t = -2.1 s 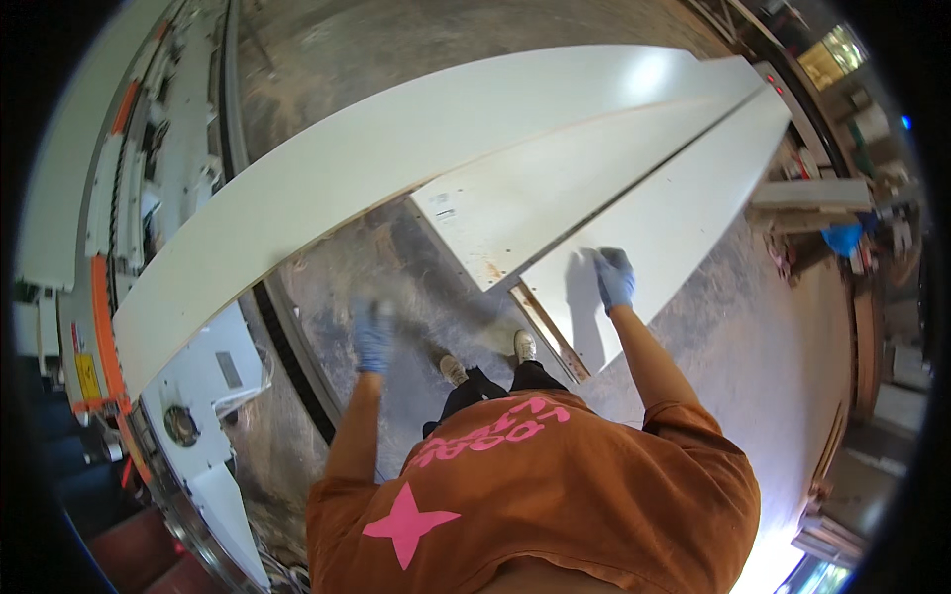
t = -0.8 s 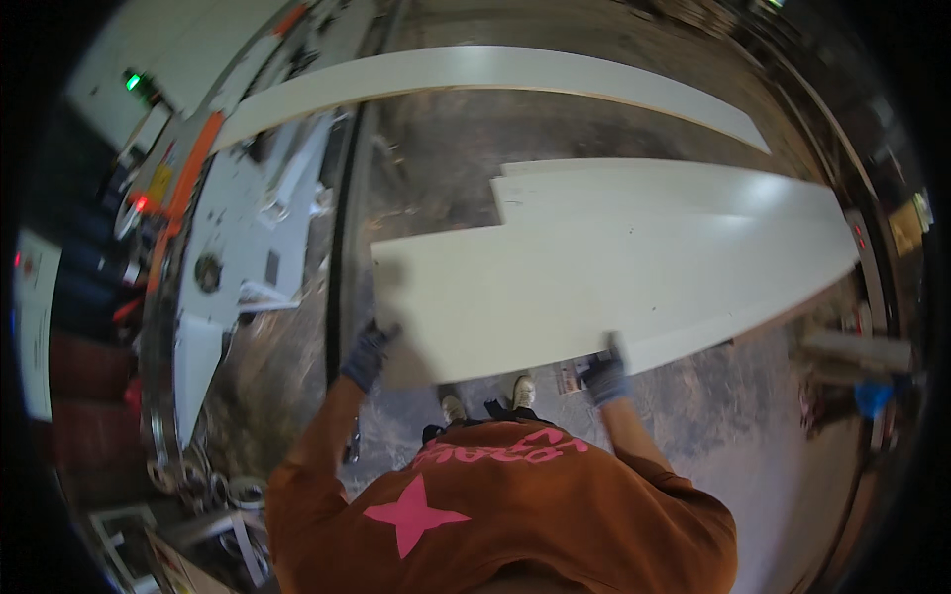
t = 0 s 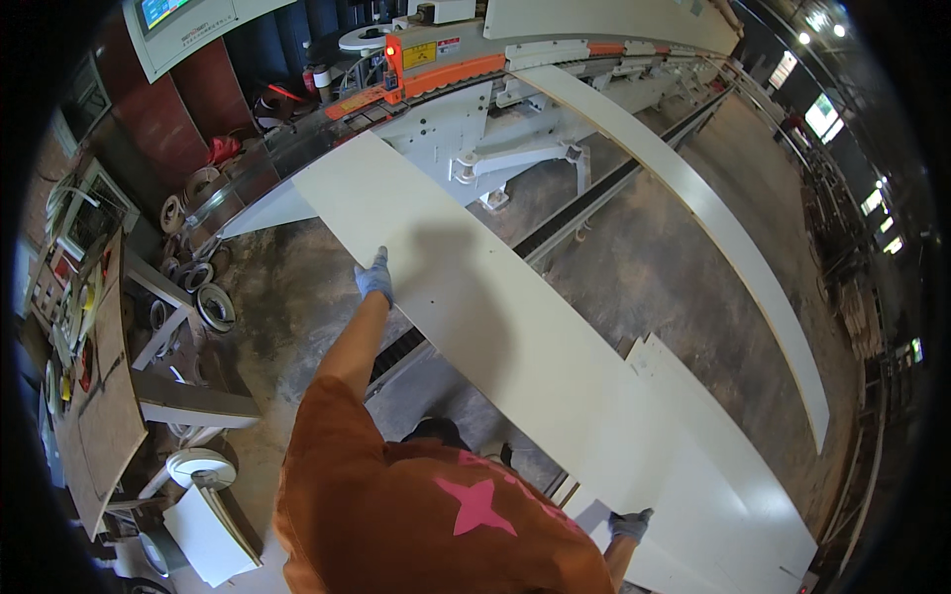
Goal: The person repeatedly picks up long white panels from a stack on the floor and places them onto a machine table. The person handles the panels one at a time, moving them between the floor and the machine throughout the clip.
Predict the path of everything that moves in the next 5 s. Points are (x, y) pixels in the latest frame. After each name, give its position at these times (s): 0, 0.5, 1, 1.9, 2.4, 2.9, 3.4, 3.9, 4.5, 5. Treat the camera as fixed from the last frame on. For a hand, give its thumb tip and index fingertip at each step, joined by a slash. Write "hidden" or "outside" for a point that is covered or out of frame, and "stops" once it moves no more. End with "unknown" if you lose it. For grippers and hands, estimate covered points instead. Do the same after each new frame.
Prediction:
long white panel: (542, 364) (513, 299) (512, 287) (593, 287) (752, 179) stops
long white panel: hidden hidden hidden (682, 514) (692, 540) (689, 567) (662, 538) (545, 418) (510, 358) (495, 276)
left hand: (380, 246)/(368, 248) (371, 186)/(347, 203) (374, 178)/(348, 192) (413, 150)/(410, 159) (528, 306)/(529, 292) (556, 470)/(572, 450) (463, 403)/(473, 400) (362, 277)/(367, 276) (354, 229)/(336, 244) (366, 181)/(344, 198)
right hand: (653, 506)/(641, 489) (630, 456)/(610, 445) (633, 453)/(615, 450) (634, 394)/(634, 380) (598, 543)/(603, 560) (555, 547)/(545, 540) (515, 487)/(504, 474) (523, 457)/(506, 444) (623, 504)/(607, 489) (622, 467)/(607, 453)

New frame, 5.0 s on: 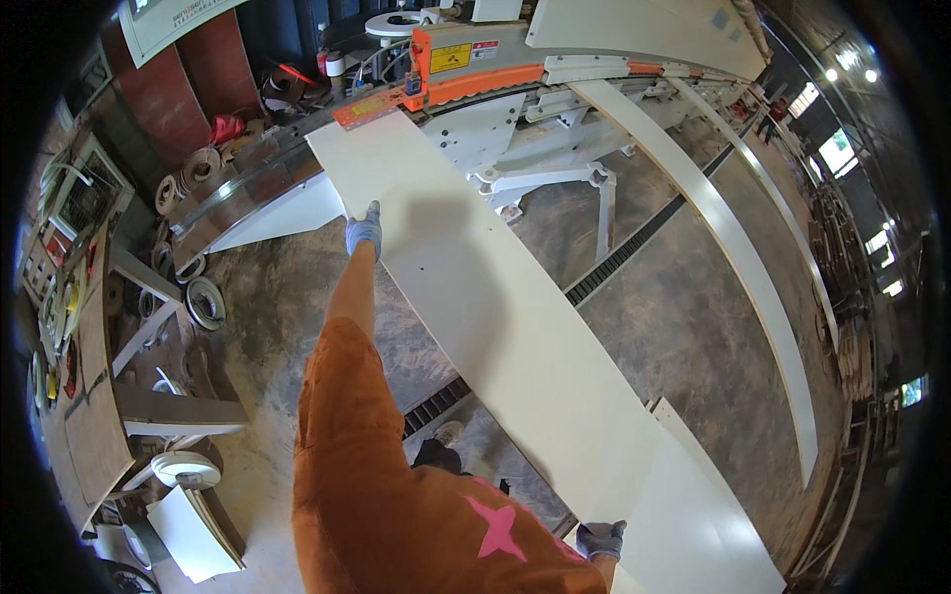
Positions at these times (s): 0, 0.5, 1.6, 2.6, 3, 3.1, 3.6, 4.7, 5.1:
long white panel: (528, 356) (534, 342) (691, 405) (767, 212) stops
long white panel with brown stains: hidden hidden outside outside outside (620, 589) (501, 484) (520, 359) (516, 354)
left hand: (375, 201)/(348, 216) (383, 196)/(354, 213) (484, 171)/(475, 172) (527, 539)/(526, 529) (486, 493)/(489, 488) (445, 444)/(448, 438) (337, 339)/(315, 324) (371, 210)/(340, 222) (371, 204)/(342, 214)
right hand: (618, 523)/(606, 509) (634, 507)/(616, 505) (661, 434)/(656, 431) (524, 588)/(517, 580) (543, 581)/(532, 577) (578, 590)/(570, 580) (553, 552)/(541, 535) (617, 519)/(603, 509) (626, 514)/(611, 513)

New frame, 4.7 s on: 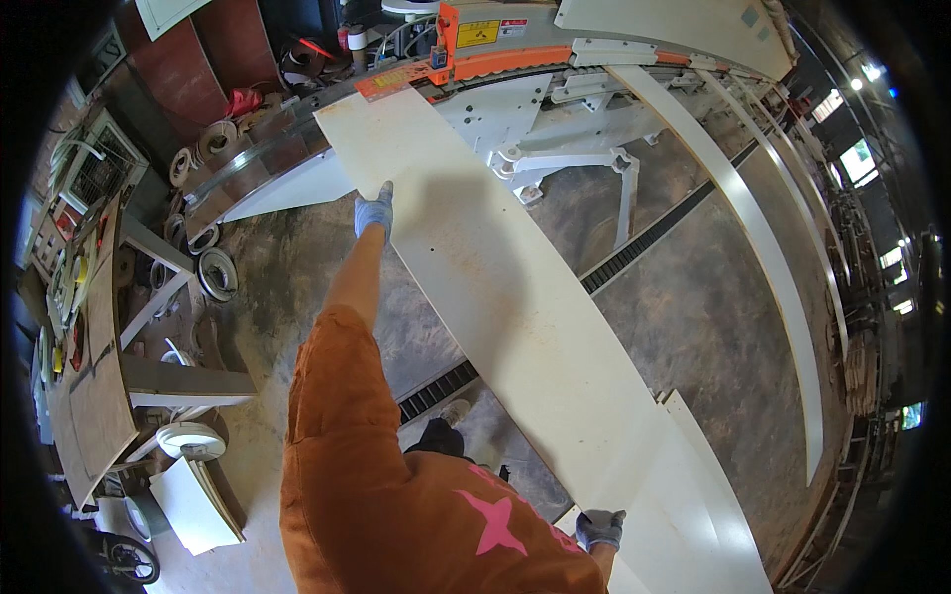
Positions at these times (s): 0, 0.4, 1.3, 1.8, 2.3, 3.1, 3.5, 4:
long white panel with brown stains: (535, 342) (532, 335) (619, 308) (781, 220) stops
long white panel: (697, 523) (697, 523) (697, 523) (697, 523) (693, 520) (665, 499) (587, 410) (559, 319)
left hand: (386, 184)/(354, 196) (387, 178)/(357, 189) (451, 143)/(430, 157) (575, 321)/(585, 286) (593, 462)/(587, 455) (402, 289)/(403, 283) (399, 229)/(371, 235) (391, 162)/(363, 179)
right hand: (622, 509)/(608, 498) (631, 505)/(616, 503) (668, 450)/(659, 452) (616, 513)/(613, 520) (541, 579)/(539, 587) (617, 504)/(609, 487) (650, 524)/(641, 508) (593, 492)/(602, 492)

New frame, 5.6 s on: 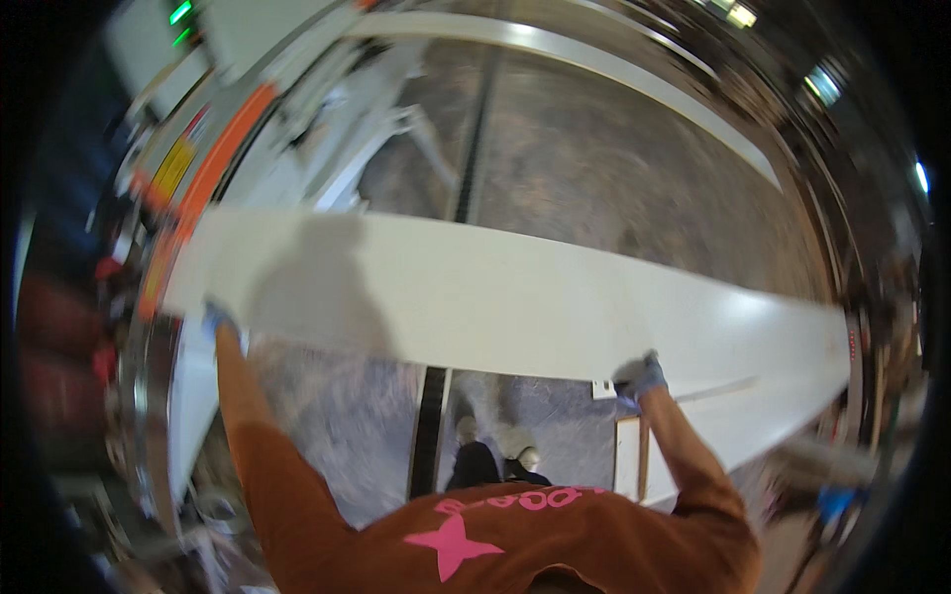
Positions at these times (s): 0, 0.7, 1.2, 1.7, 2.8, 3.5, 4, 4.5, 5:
long white panel: (520, 304) (626, 45) stops
long white panel: hidden (738, 378) (766, 371) (784, 390) (523, 354) (444, 336) (430, 339) (434, 334) (591, 280)
left hand: (249, 318)/(234, 305) (450, 327)/(442, 307) (632, 392)/(627, 391) (633, 423)/(629, 414) (287, 362)/(281, 372) (244, 334)/(242, 354) (244, 324)/(240, 343) (242, 315)/(245, 338) (253, 308)/(252, 285)
right hand: (616, 386)/(629, 386) (655, 417)/(650, 417) (655, 402)/(645, 401) (652, 430)/(638, 437) (709, 370)/(689, 364) (665, 403)/(667, 405) (648, 428)/(663, 426) (642, 417)/(659, 416) (658, 317)/(645, 316)

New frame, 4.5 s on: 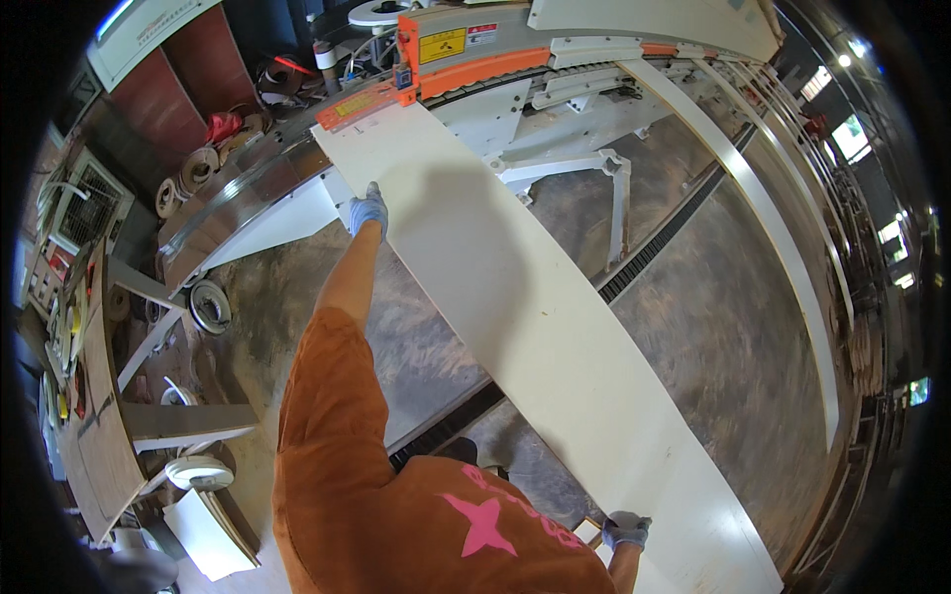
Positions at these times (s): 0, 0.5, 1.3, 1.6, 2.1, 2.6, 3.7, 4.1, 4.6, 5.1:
long white panel: (550, 342) (678, 393) (773, 477) stops
long white panel: outside outside outside outside outside (619, 562) (530, 415) (531, 369) (533, 358) (528, 293)
left hand: (373, 182)/(355, 201) (376, 183)/(391, 164) (595, 520)/(606, 505) (598, 525)/(600, 516) (552, 549)/(555, 538) (437, 413)/(449, 401) (361, 223)/(345, 236) (372, 202)/(348, 221) (368, 200)/(346, 217) (398, 181)/(389, 198)
right hand: (602, 517)/(613, 526) (674, 453)/(667, 445) (550, 590)/(542, 592) outside (556, 590)/(546, 586) (601, 575)/(595, 555) (584, 555)/(586, 557) (593, 536)/(595, 540) (597, 530)/(599, 533) (601, 435)/(601, 432)

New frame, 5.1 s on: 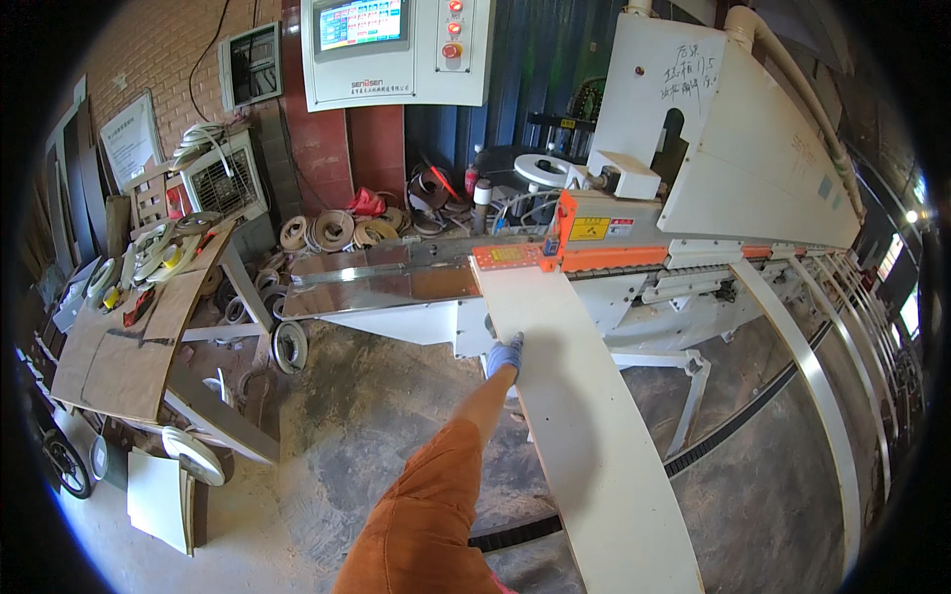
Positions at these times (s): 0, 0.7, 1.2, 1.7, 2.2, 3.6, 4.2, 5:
long white panel: (602, 453) (783, 393) stops
long white panel with drilled holes: hidden hidden hidden hidden outside (570, 519) (575, 514) (614, 506)
left hand: (521, 333)/(506, 343) (589, 456)/(595, 447) outside outside (479, 547)/(491, 535) (479, 338)/(457, 344) (486, 332)/(459, 342) (528, 326)/(505, 334)

